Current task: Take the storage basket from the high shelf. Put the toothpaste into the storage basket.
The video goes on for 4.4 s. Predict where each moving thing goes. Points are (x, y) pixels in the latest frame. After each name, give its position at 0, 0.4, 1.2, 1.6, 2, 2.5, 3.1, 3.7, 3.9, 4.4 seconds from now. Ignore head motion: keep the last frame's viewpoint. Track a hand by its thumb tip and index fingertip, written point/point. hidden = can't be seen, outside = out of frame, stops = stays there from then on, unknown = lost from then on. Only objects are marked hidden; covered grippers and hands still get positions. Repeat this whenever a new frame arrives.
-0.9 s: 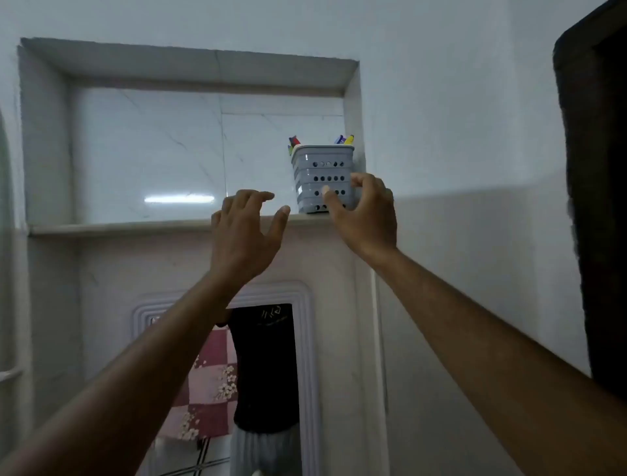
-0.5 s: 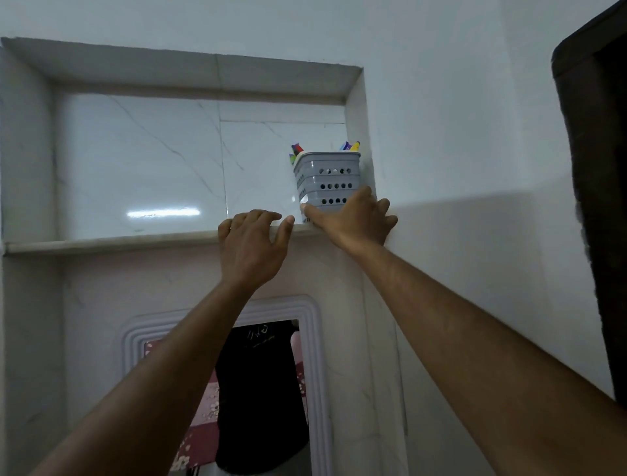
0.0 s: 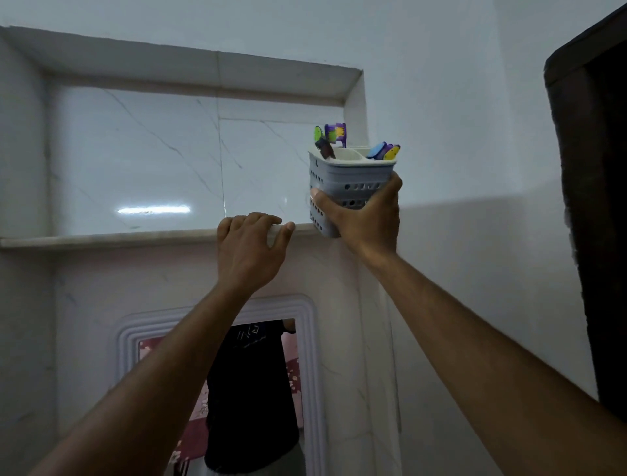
gray perforated storage basket with toothbrushes: (351, 190) (360, 224) outside outside outside outside outside outside outside outside
left hand: (290, 224)/(279, 223) (302, 231)/(294, 222) outside outside outside outside outside outside outside outside
right hand: (313, 189)/(381, 168) (323, 223)/(390, 191) outside outside outside outside outside outside outside outside

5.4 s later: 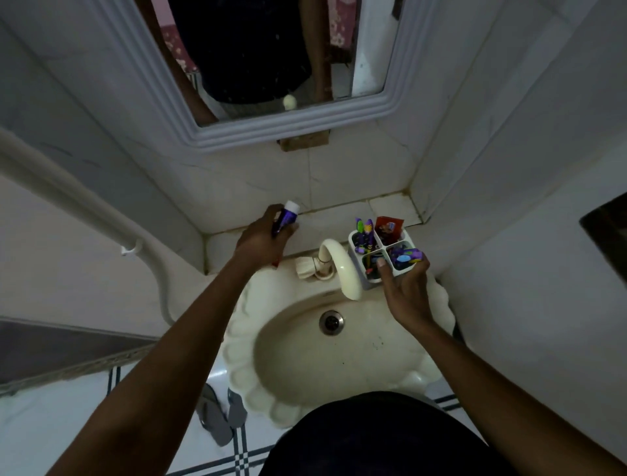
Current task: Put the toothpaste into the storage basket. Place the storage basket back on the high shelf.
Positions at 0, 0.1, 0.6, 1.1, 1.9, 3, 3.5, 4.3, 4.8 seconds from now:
gray perforated storage basket with toothbrushes: (383, 254) (382, 255) (388, 258) (390, 264) (389, 261) (589, 251) hidden hidden hidden
red toothpaste tube: (388, 231) (389, 231) (394, 232) (397, 233) (393, 228) outside hidden hidden hidden
red and purple toothpaste tube with white cap: (282, 226) (288, 226) (369, 245) (388, 249) (383, 256) (592, 203) hidden hidden hidden
left hand: (296, 222)/(285, 210) (302, 213)/(293, 201) (367, 235)/(358, 228) (383, 238)/(377, 236) (370, 241)/(371, 236) (486, 251)/(461, 229) unknown
right hand: (379, 258)/(406, 249) (378, 260)/(406, 251) (364, 288)/(403, 251) (367, 293)/(403, 252) (362, 281)/(401, 248) (573, 285)/outside unknown

